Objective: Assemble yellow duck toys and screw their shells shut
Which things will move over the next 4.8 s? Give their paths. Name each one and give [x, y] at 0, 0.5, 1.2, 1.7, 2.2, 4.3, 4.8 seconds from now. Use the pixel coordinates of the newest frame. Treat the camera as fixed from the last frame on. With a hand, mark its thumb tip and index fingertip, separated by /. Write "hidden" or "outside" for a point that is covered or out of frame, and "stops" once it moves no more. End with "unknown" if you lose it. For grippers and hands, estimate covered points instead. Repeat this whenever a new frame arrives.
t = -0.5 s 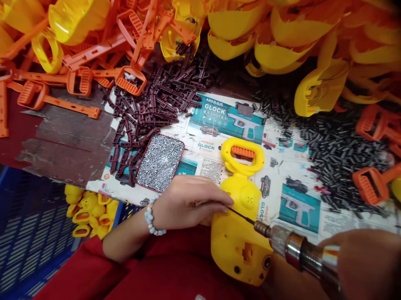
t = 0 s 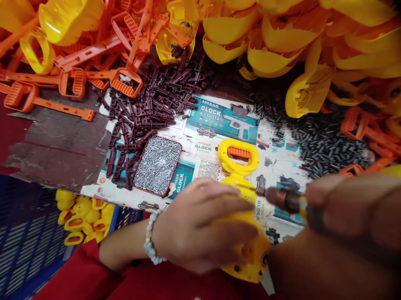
electric screwdriver: hidden [344, 125] [353, 151] outside stops
assembled yellow duck toy: [240, 204] [236, 201] [236, 201] [232, 180] [171, 165] hidden hidden
yellow duck shell half with open inside: hidden hidden hidden hidden hidden [117, 229] [215, 206]
left hand: [247, 259]/[253, 242] outside/[267, 271] [270, 299]/[266, 275] [225, 248]/[241, 268] unknown

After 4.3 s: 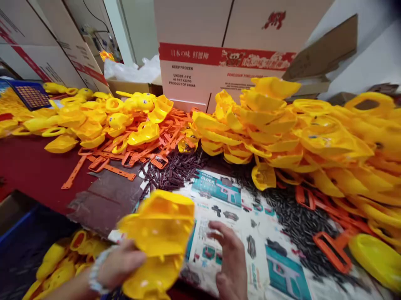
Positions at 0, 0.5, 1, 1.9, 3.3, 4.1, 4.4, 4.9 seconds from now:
yellow duck shell half with open inside: [158, 246] [215, 258] [214, 250] [213, 253] [214, 256] [216, 259] [215, 256] [206, 254]
maroon plastic link: hidden hidden hidden [206, 214] [214, 221] [213, 223] [210, 221] [213, 218]
maroon plastic link: hidden hidden hidden hidden [214, 201] [220, 219] [211, 218] [215, 220]
left hand: [183, 263]/[193, 240] outside/[233, 266] outside/[230, 264] [229, 279]/[229, 262] [228, 293]/[230, 266] [232, 294]/[232, 268] [233, 295]/[232, 272] [166, 171]/[162, 164]
right hand: [223, 268]/[219, 230] [218, 203]/[215, 203] [196, 174]/[196, 174] [207, 210]/[210, 216] [218, 199]/[217, 194] [218, 216]/[217, 216] [210, 215]/[208, 217] [221, 222]/[218, 210]

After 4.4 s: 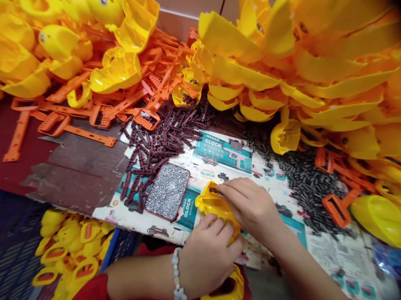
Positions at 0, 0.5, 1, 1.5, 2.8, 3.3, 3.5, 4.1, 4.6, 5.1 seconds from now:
yellow duck shell half with open inside: [219, 225] [220, 243] [227, 249] [219, 237] [222, 240] [224, 240] [226, 240] [232, 245] [232, 255] [239, 247]
orange trigger lever: hidden hidden [132, 119] [269, 251] [232, 251] [235, 257] [235, 255] [237, 258] [237, 265] [244, 265]
maroon plastic link: [214, 190] [229, 197] [234, 200] [225, 193] [222, 195] [223, 197] [222, 199] [221, 202] [222, 218] hidden
maroon plastic link: [223, 195] [229, 197] [235, 199] [241, 201] [237, 197] [238, 198] [237, 200] [235, 201] [239, 216] [233, 207]
left hand: [239, 261]/[240, 240] [155, 134]/[148, 123] [95, 129]/[134, 147] [225, 207]/[230, 181] [215, 193]/[222, 193] [227, 206]/[228, 195] [226, 204]/[226, 196] [226, 203]/[226, 196] [230, 215]/[230, 207] [231, 210]/[227, 202]
right hand: [223, 191]/[217, 191] [242, 203]/[234, 185] [256, 197]/[244, 187] [279, 272]/[282, 232] [236, 265]/[233, 231] [232, 269]/[233, 254] [236, 273]/[230, 259] [242, 262]/[235, 267] [244, 268]/[247, 290] [280, 200]/[274, 201]

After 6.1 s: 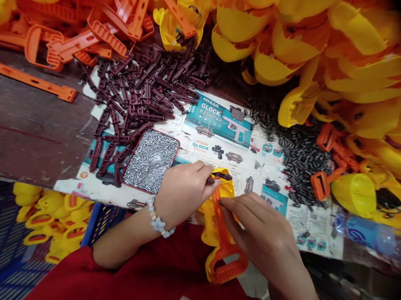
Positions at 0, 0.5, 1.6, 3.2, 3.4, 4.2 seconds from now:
yellow duck shell half with open inside: [217, 218] [218, 215] [305, 169] [236, 171] [239, 174] [247, 180]
yellow duck shell cover with eye: hidden hidden hidden [268, 210] [269, 214] [260, 205]
orange trigger lever: [222, 233] [224, 231] [291, 194] [232, 185] [238, 188] [248, 196]
maroon plastic link: [224, 176] [225, 175] hidden [286, 161] [293, 161] [298, 173]
small black spring: [246, 176] [216, 194] hidden hidden hidden hidden
left hand: [216, 179]/[211, 173] [203, 185]/[210, 174] [202, 247]/[215, 182] [164, 191]/[183, 174] [176, 205]/[200, 186] [203, 222]/[229, 212]
right hand: [227, 203]/[221, 206] [222, 196]/[219, 198] outside [356, 212]/[298, 182] [313, 209]/[312, 186] [274, 189]/[306, 170]

